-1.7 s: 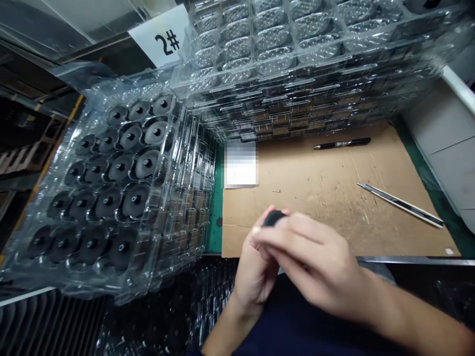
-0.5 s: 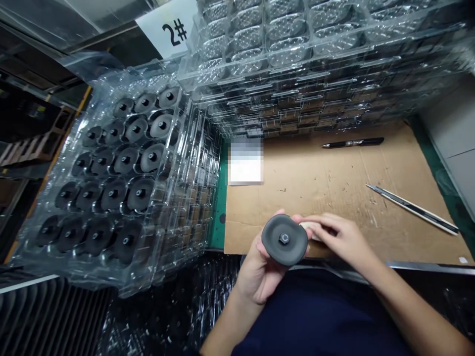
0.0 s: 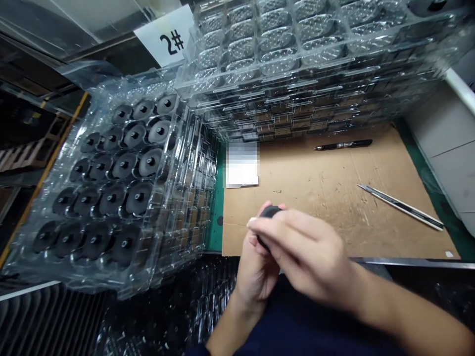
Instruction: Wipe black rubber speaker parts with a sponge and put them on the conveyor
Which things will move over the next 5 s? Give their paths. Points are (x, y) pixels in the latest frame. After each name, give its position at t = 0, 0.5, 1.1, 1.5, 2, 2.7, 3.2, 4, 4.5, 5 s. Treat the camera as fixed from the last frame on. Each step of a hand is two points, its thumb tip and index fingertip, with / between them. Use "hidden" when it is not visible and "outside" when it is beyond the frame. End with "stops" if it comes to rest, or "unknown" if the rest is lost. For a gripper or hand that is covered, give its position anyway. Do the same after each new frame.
black oval rubber speaker part: (269, 222) (275, 242) (264, 235) (275, 232) (270, 226) (268, 226) (266, 225) (331, 248) outside outside
cream wedge sponge: (253, 222) (295, 206) (311, 208) stops
silver utility knife: (403, 207) (403, 207) (401, 206) (367, 217) (322, 241) (321, 242) (335, 270) (356, 212) stops
left hand: (267, 235)/(264, 208) (255, 241)/(275, 217) (239, 227)/(270, 213) (290, 250)/(247, 209) (286, 238)/(245, 212) (283, 237)/(243, 217) (283, 235)/(242, 214) (334, 253)/(309, 212) unknown
right hand: (281, 249)/(259, 238) (302, 206)/(289, 203) (375, 201)/(378, 190) (352, 213)/(351, 201) (318, 247)/(306, 232) (314, 246)/(303, 231) (317, 259)/(305, 246) (349, 253)/(338, 234) outside outside

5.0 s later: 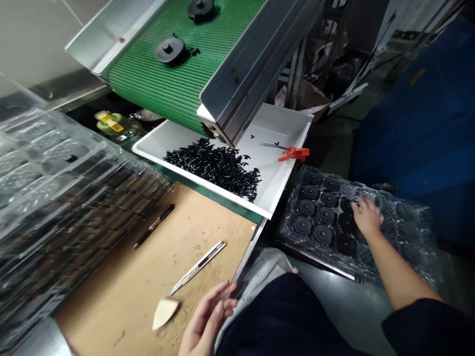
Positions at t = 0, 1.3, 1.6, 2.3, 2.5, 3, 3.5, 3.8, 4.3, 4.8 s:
black oval rubber speaker part: (169, 50) hidden (165, 292) outside outside outside outside outside outside outside
cream wedge sponge: (165, 312) (165, 312) (165, 312) (171, 329) (163, 337) outside outside outside outside outside
left hand: (226, 300)/(227, 285) outside outside outside outside outside outside outside outside outside

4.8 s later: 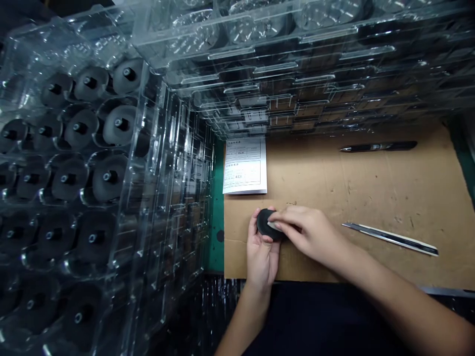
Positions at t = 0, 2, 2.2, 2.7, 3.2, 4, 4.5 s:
black oval rubber speaker part: (269, 224) (345, 307) (340, 313) (334, 299) (325, 297) (310, 294) (306, 284)
cream wedge sponge: (275, 224) (341, 276) (346, 229) (349, 257) (306, 293) (325, 259) (320, 272)
left hand: (267, 232)/(258, 211) (348, 342)/(331, 256) outside/(327, 252) (319, 317)/(323, 249) unknown
right hand: (275, 219)/(264, 217) (375, 281)/(336, 274) (347, 232)/(327, 220) (347, 260)/(332, 246) (346, 293)/(314, 278) (331, 256)/(316, 247) (338, 289)/(313, 277)

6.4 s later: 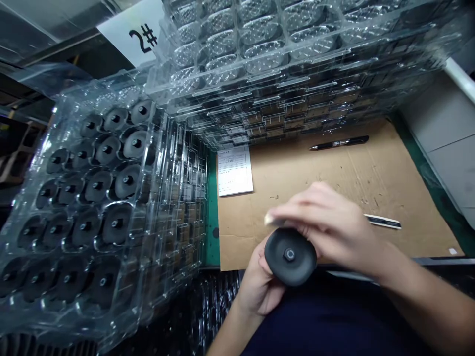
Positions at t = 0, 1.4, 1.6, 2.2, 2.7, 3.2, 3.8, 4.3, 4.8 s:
black oval rubber speaker part: (290, 256) hidden (253, 265) (261, 262) (277, 274) (274, 283) (277, 281) (276, 272) (261, 280)
cream wedge sponge: (270, 219) (263, 236) (293, 245) (248, 281) (268, 267) hidden hidden (288, 301) (287, 244)
right hand: (297, 224)/(275, 224) (286, 244)/(269, 234) (300, 240)/(291, 235) (265, 286)/(241, 278) (295, 255)/(270, 254) (292, 252)/(282, 247) (290, 243)/(281, 237) (311, 301)/(284, 293) (292, 236)/(283, 226)

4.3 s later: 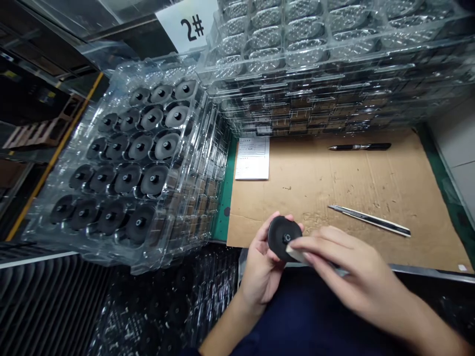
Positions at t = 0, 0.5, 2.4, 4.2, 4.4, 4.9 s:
black oval rubber speaker part: (285, 238) (271, 241) hidden hidden hidden hidden
black oval rubber speaker part: hidden hidden hidden outside (334, 232) (306, 220)
cream wedge sponge: (296, 253) (295, 223) (297, 226) (320, 181) stops
left hand: (278, 253)/(278, 216) (249, 248)/(258, 212) (145, 344)/(145, 327) (294, 210)/(318, 203) (307, 207)/(340, 205) (287, 207)/(300, 196)
right hand: (314, 264)/(292, 252) (300, 220)/(292, 211) (291, 229)/(293, 205) (467, 202)/(437, 123) (337, 269)/(326, 212) (314, 225)/(295, 193)

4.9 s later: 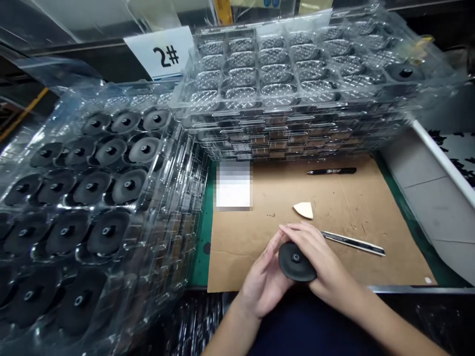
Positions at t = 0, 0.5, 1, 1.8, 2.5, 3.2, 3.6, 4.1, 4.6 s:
black oval rubber speaker part: (297, 261) (260, 235) (244, 230) (246, 233) (251, 231) (272, 264) (272, 268) (272, 264) (273, 261)
cream wedge sponge: (304, 210) (302, 209) (282, 228) (255, 234) (267, 221) (278, 288) (263, 247) (262, 263) (261, 283)
left hand: (275, 246)/(287, 231) (249, 237)/(255, 221) (237, 236)/(235, 221) (246, 238)/(238, 223) (250, 241)/(244, 221) (277, 278)/(268, 238) (289, 279)/(274, 239) unknown
right hand: (304, 263)/(283, 231) (299, 223)/(297, 202) (282, 225)/(276, 222) (259, 231)/(252, 233) (264, 223)/(257, 222) (278, 276)/(259, 270) (291, 279)/(271, 259) (291, 294)/(261, 298) (280, 286)/(255, 275)

